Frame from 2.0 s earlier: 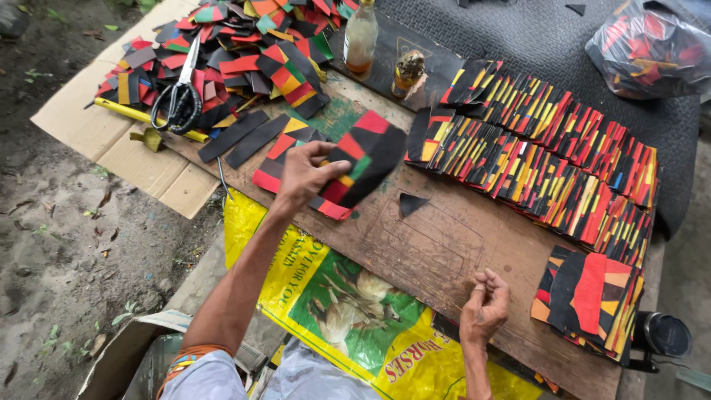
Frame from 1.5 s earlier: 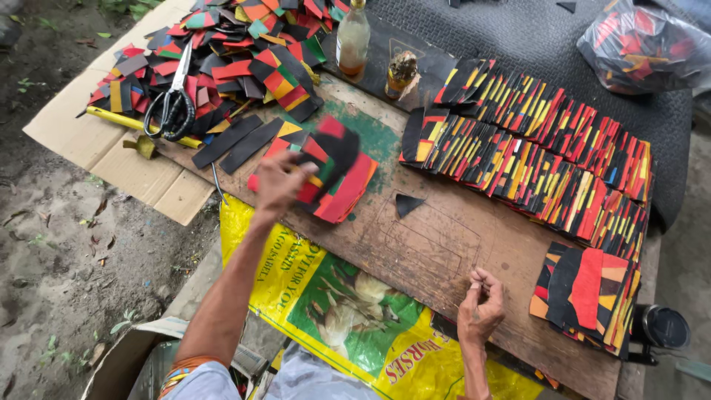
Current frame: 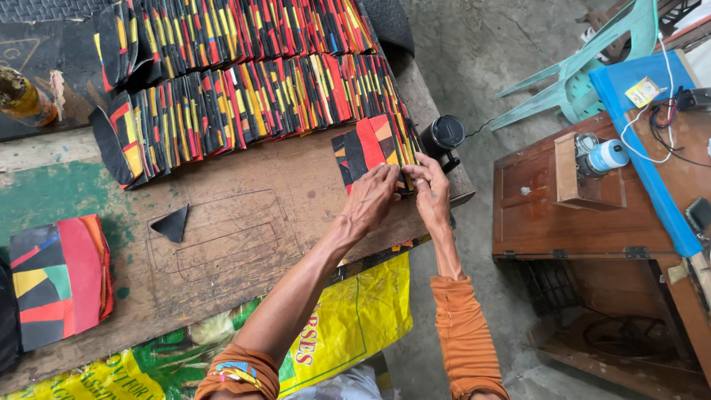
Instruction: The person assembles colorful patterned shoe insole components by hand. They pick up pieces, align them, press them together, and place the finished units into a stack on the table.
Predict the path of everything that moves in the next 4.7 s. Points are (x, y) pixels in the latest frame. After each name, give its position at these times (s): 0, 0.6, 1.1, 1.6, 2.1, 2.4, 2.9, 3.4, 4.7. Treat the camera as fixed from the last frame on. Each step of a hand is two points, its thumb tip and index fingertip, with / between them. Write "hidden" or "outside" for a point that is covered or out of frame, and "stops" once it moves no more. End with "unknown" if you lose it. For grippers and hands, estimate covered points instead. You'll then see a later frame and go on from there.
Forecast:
black patchwork leather piece with orange, green and yellow patches: (386, 140) (381, 149) (336, 134) (269, 254) (251, 270) (196, 275) (223, 291) (208, 276) (189, 272)
red curved leather strip: (370, 147) (371, 147) (324, 138) (254, 258) (277, 239) (294, 249) (280, 258) (260, 258) (232, 263)
left hand: (397, 200)/(395, 171) (370, 161)/(376, 151) (311, 151)/(315, 134) (258, 299)/(227, 263) (256, 300)/(251, 279) (168, 274)/(161, 264) (224, 279)/(221, 260) (231, 304)/(222, 275) (231, 319)/(197, 259)
right hand: (418, 178)/(415, 155) (395, 182)/(397, 161) (380, 178)/(399, 151) (276, 258)/(284, 248) (290, 250)/(288, 239) (306, 267)/(313, 234) (292, 285)/(283, 245) (277, 287)/(264, 248) (249, 303)/(239, 234)

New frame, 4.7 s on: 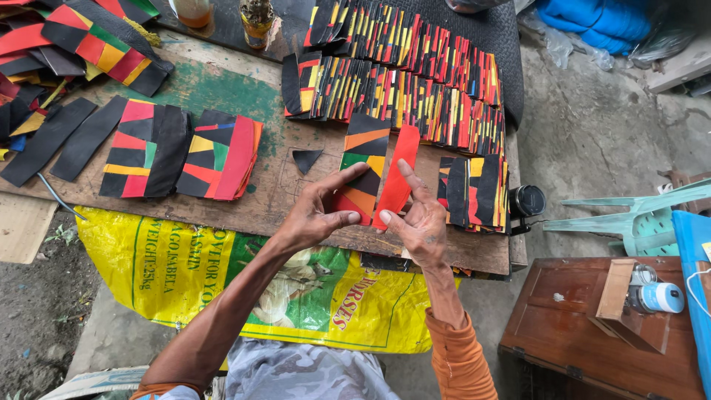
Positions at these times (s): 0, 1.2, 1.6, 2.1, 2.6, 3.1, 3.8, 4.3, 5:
right hand: (383, 216)/(402, 163) (380, 215)/(402, 160) (379, 215)/(401, 160) (378, 214)/(402, 158) (374, 218)/(398, 160) (374, 220)/(397, 165) (375, 218)/(390, 172) (374, 222)/(388, 176) (376, 217)/(390, 179)

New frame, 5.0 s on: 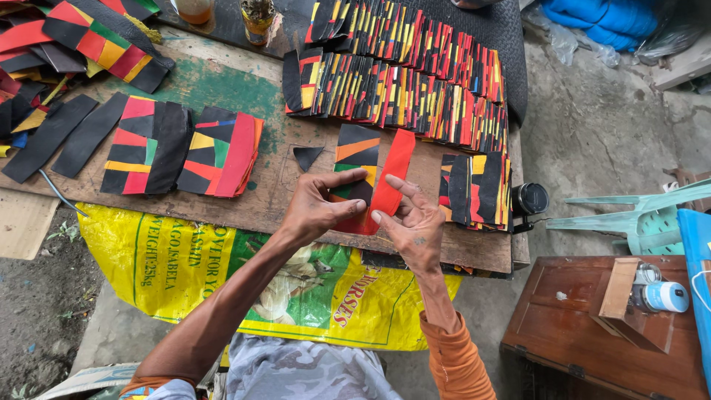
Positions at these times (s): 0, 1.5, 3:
black patchwork leather piece with orange, green and yellow patches: (354, 178) (355, 187) (352, 200)
red curved leather strip: (392, 180) (388, 190) (384, 204)
right hand: (376, 215)/(390, 177) (375, 219)/(386, 186) (375, 219)/(385, 193)

